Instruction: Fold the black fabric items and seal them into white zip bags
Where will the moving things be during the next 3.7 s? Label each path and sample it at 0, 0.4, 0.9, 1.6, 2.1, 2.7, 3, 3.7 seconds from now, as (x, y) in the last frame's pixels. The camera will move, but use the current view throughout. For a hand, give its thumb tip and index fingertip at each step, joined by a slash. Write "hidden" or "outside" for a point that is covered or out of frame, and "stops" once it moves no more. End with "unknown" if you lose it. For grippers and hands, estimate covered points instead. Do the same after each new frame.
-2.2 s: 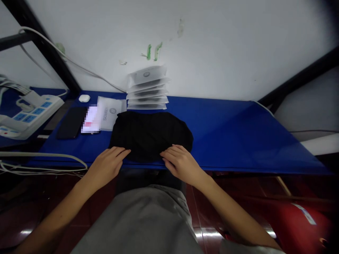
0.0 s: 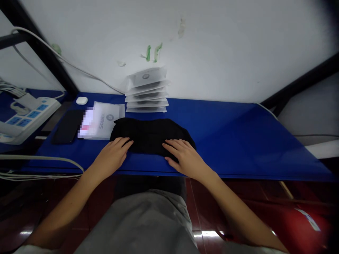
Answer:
black fabric garment: (153, 137) (152, 137) (153, 137) (157, 133) (155, 132) (154, 133) (162, 136) (168, 140)
white zip bag: (106, 120) (106, 120) (106, 120) (106, 120) (106, 120) (103, 118) (113, 123) (114, 118)
left hand: (126, 150)/(133, 141) (129, 146)/(132, 143) (122, 145)/(130, 140) (124, 125)/(124, 119) (128, 131)/(124, 117) (118, 126)/(115, 117) (123, 133)/(129, 124) (119, 139)/(127, 132)
right hand: (166, 156)/(161, 145) (157, 155)/(159, 145) (171, 151)/(161, 147) (174, 127)/(168, 123) (154, 141)/(153, 131) (165, 138)/(154, 136) (177, 138)/(165, 138) (182, 135)/(173, 139)

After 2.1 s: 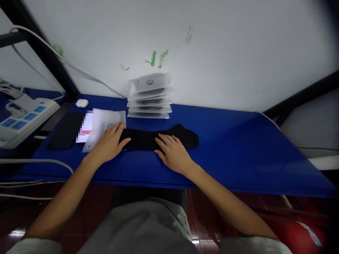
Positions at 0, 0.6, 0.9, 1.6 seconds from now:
black fabric garment: (157, 140) (156, 141) (164, 144) (170, 148)
white zip bag: (106, 126) (104, 126) (115, 134) (115, 127)
left hand: (129, 138)/(125, 123) (119, 133)/(116, 122) (124, 141)/(131, 131) (119, 147)/(128, 138)
right hand: (156, 150)/(155, 139) (168, 147)/(156, 144) (180, 147)/(168, 147) (185, 144)/(175, 147)

